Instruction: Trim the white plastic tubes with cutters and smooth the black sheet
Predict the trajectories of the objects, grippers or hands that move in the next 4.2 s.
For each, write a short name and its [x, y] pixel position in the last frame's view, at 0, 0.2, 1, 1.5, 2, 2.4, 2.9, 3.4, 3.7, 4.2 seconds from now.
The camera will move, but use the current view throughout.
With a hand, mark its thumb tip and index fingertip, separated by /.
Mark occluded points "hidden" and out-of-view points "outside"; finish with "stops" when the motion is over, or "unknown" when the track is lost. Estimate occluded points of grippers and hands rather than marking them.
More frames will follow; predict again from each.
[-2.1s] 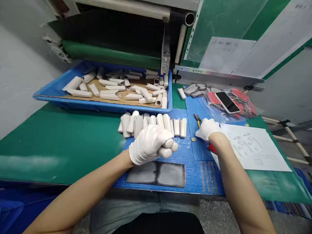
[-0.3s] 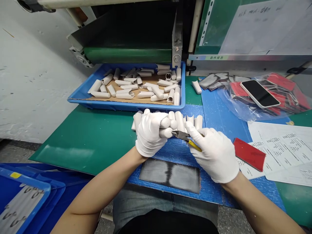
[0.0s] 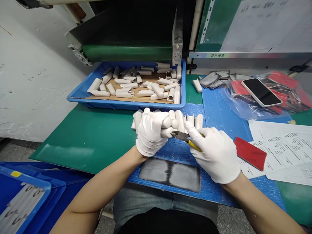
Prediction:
yellow-handled cutters: [188, 140] [189, 141] [192, 137] [209, 129] [231, 118] [240, 116] [245, 116] [250, 117] [244, 116] [243, 115]
bunch of white plastic tubes: [167, 126] [168, 127] [171, 131] [171, 130] [177, 126] [191, 126] [196, 125] [191, 102] [154, 106] [172, 128]
left hand: [178, 129]/[170, 119] [178, 130]/[171, 120] [182, 134]/[174, 121] [178, 129]/[173, 120] [186, 128]/[175, 128] [194, 127]/[192, 127] [196, 125]/[194, 126] [190, 104]/[189, 101] [157, 111]/[156, 112] [174, 121]/[172, 124]
right hand: [197, 137]/[185, 121] [198, 138]/[186, 124] [197, 133]/[190, 117] [202, 127]/[202, 114] [242, 103]/[227, 115] [247, 102]/[239, 111] [250, 104]/[247, 111] [249, 103]/[245, 110] [241, 105]/[239, 110] [238, 106]/[236, 110]

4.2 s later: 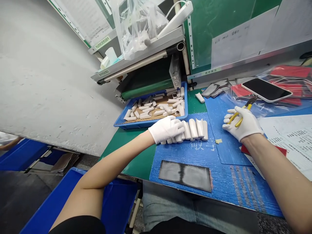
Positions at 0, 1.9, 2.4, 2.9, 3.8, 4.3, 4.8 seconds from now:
yellow-handled cutters: [240, 115] [243, 115] [244, 113] [242, 103] [192, 131] [189, 134] [189, 134]
bunch of white plastic tubes: hidden [166, 102] [165, 99] [164, 95] [172, 130] [173, 130] [175, 132]
left hand: [179, 129]/[178, 132] [168, 106]/[164, 102] unknown
right hand: [234, 108]/[232, 111] [235, 106]/[233, 110] [235, 106]/[233, 110] [228, 107]/[230, 105] [200, 132]/[192, 119] [199, 135]/[189, 120] [200, 136]/[189, 121]

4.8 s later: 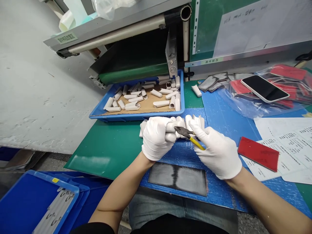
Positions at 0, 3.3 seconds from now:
yellow-handled cutters: [191, 138] [215, 121]
bunch of white plastic tubes: [170, 131] [193, 133]
left hand: [180, 129]/[176, 128] [186, 140]/[182, 117]
right hand: [199, 138]/[189, 119] [188, 141]/[191, 127]

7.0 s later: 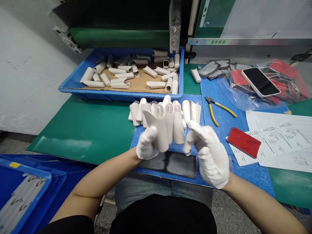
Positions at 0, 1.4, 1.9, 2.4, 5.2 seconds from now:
bunch of white plastic tubes: [165, 127] [187, 124] [188, 124] [189, 130] hidden
left hand: [154, 123]/[170, 100] [185, 131]/[185, 108] [192, 132]/[185, 109] unknown
right hand: [200, 147]/[188, 121] [186, 126]/[183, 112] [181, 132]/[188, 112] [188, 142]/[191, 118] unknown

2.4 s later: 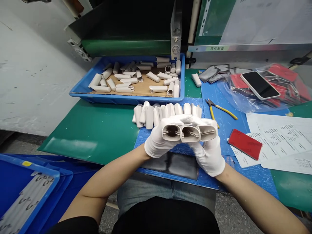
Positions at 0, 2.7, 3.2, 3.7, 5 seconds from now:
bunch of white plastic tubes: [189, 131] hidden [182, 146] [160, 117] [119, 106]

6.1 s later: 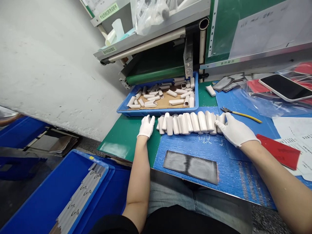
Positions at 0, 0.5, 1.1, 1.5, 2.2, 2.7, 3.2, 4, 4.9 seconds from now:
left hand: [152, 117]/[149, 115] [146, 113]/[147, 113] [147, 114]/[147, 110] [150, 114]/[152, 111] [171, 129]/[163, 119] unknown
right hand: [217, 121]/[222, 123] [221, 115]/[223, 114] [229, 116]/[236, 116] [230, 119]/[241, 118] [208, 120]/[217, 112] [208, 111]/[211, 109] [224, 154]/[225, 147] [201, 172]/[199, 160] [208, 178]/[209, 168]

